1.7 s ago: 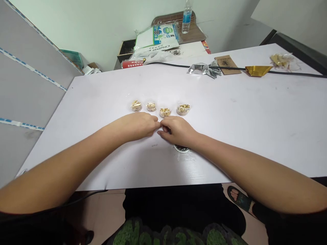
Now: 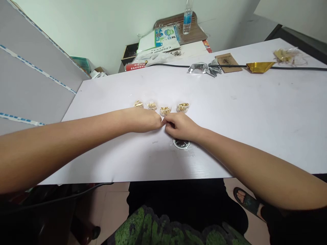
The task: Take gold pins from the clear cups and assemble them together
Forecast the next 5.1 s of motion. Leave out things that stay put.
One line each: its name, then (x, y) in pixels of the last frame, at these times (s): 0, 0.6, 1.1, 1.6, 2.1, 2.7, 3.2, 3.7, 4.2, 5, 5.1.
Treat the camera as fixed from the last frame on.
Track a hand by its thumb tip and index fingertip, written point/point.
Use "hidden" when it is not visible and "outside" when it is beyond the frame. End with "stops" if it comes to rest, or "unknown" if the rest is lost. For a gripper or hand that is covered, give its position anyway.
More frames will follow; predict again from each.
assembled gold pin: hidden (146, 100) (132, 98) hidden hidden hidden hidden hidden hidden hidden hidden
short gold pin piece: hidden hidden hidden hidden hidden hidden hidden hidden (156, 116) (163, 122) (162, 122)
left hand: (149, 123)/(150, 129) (142, 102)/(140, 105) (125, 95)/(126, 99) (139, 95)/(145, 95) (155, 105)/(161, 108) (158, 107)/(163, 109) (156, 104)/(161, 108) (159, 88)/(166, 88) (154, 113)/(155, 113) (162, 119)/(162, 127) (162, 120)/(162, 128)
right hand: (169, 127)/(163, 128) (168, 126)/(161, 126) (168, 127)/(161, 128) (167, 127)/(159, 128) (177, 123)/(160, 127) (186, 104)/(180, 104) (185, 106)/(180, 108) (180, 90)/(181, 92) (158, 120)/(158, 120) (165, 120)/(163, 123) (165, 121)/(164, 124)

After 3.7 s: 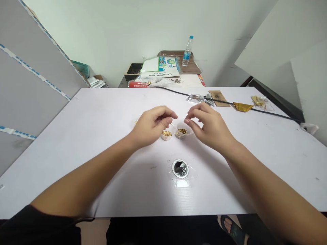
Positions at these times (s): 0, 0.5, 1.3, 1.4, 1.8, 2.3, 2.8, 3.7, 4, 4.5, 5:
short gold pin piece: hidden (161, 142) (168, 150) stops
gold pin sleeve: hidden (162, 145) (166, 149) (167, 149) (169, 151) stops
left hand: (170, 119)/(176, 119) (160, 139)/(160, 139) (168, 147)/(166, 154) (168, 148)/(166, 156) (168, 150)/(166, 157) (167, 150)/(166, 155) (168, 150)/(166, 156) (169, 153)/(167, 157) (169, 155)/(167, 158) (169, 156)/(168, 159) (168, 153)/(169, 157)
right hand: (186, 121)/(186, 123) (163, 147)/(162, 146) (170, 148)/(168, 151) (170, 148)/(169, 152) (170, 149)/(169, 153) (173, 148)/(169, 150) (173, 149)/(170, 151) (175, 151)/(173, 155) (174, 152)/(173, 156) (173, 153)/(176, 157) (171, 152)/(175, 157)

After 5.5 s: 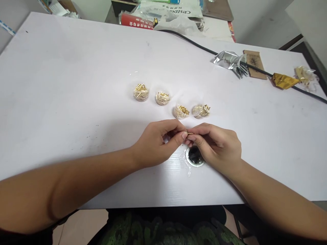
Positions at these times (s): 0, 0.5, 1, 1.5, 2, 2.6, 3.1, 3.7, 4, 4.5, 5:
short gold pin piece: (188, 134) (187, 131) (183, 127) (172, 118) (178, 121) (188, 132) (183, 122) (183, 122) (189, 133) (193, 141) (194, 144)
gold pin sleeve: (190, 134) (190, 132) (185, 128) (173, 118) (180, 121) (190, 131) (187, 122) (187, 122) (191, 132) (195, 141) (197, 144)
left hand: (187, 136)/(185, 142) (187, 134)/(185, 140) (181, 129)/(178, 136) (170, 118)/(168, 129) (178, 123)/(174, 130) (190, 132)/(188, 139) (185, 121)/(182, 128) (184, 119)/(181, 127) (189, 133)/(187, 141) (193, 140)/(193, 152) (195, 142)/(193, 154)
right hand: (190, 136)/(189, 138) (191, 136)/(187, 133) (193, 133)/(190, 125) (186, 133)/(187, 130) (191, 131)/(191, 134) (191, 134)/(194, 136) (194, 132)/(189, 131) (201, 127)/(196, 131) (197, 131)/(197, 136) (197, 138)/(200, 151) (198, 139)/(203, 153)

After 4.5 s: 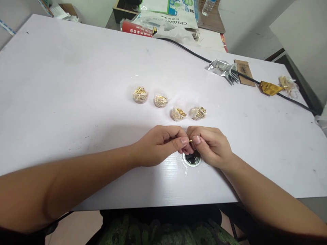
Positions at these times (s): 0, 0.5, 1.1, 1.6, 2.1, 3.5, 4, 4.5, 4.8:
left hand: (189, 140)/(189, 150) (191, 142)/(189, 153) (189, 141)/(186, 151) (186, 140)/(183, 147) (182, 142)/(179, 148) (182, 139)/(179, 145) (180, 143)/(179, 147) (187, 148)/(182, 153) (188, 147)/(183, 154)
right hand: (192, 138)/(195, 150) (194, 138)/(198, 152) (192, 138)/(196, 152) (187, 135)/(193, 148) (184, 136)/(194, 148) (188, 135)/(192, 147) (189, 138)/(187, 151) (194, 145)/(192, 160) (196, 145)/(193, 160)

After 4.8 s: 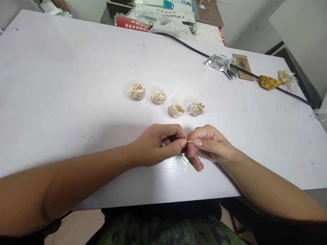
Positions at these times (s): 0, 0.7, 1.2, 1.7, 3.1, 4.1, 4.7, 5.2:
short gold pin piece: (187, 142) (187, 144) (187, 142) (186, 139) hidden hidden (183, 129) (184, 129)
gold pin sleeve: (191, 142) (191, 144) (189, 142) (189, 139) hidden hidden (185, 129) (186, 130)
thin gold pin: hidden hidden hidden hidden hidden (167, 84) (178, 124) (183, 127)
left hand: (186, 143)/(181, 150) (185, 148)/(182, 152) (185, 146)/(183, 152) (185, 142)/(183, 147) (155, 89)/(158, 93) (164, 78)/(168, 82) (179, 123)/(178, 125) (186, 129)/(177, 130)
right hand: (194, 141)/(191, 156) (191, 143)/(192, 159) (190, 143)/(190, 158) (191, 140)/(190, 152) (182, 131)/(182, 130) (183, 132)/(180, 129) (186, 129)/(186, 134) (188, 132)/(188, 135)

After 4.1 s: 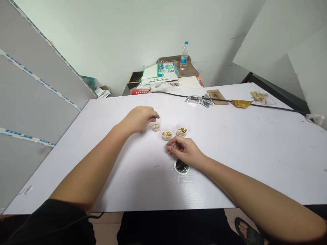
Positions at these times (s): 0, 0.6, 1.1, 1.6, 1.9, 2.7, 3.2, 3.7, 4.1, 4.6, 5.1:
thin gold pin: (156, 121) (165, 144) (167, 145) (166, 146) (166, 145) (165, 142) (167, 144) stops
left hand: (154, 119)/(158, 120) (165, 142)/(165, 145) (167, 145)/(165, 148) (166, 145)/(165, 145) (166, 144)/(165, 142) (165, 142)/(164, 142) (167, 144)/(167, 144) (166, 142)/(166, 144) (166, 144)/(165, 145) (164, 146)/(164, 148) (162, 147)/(164, 148)

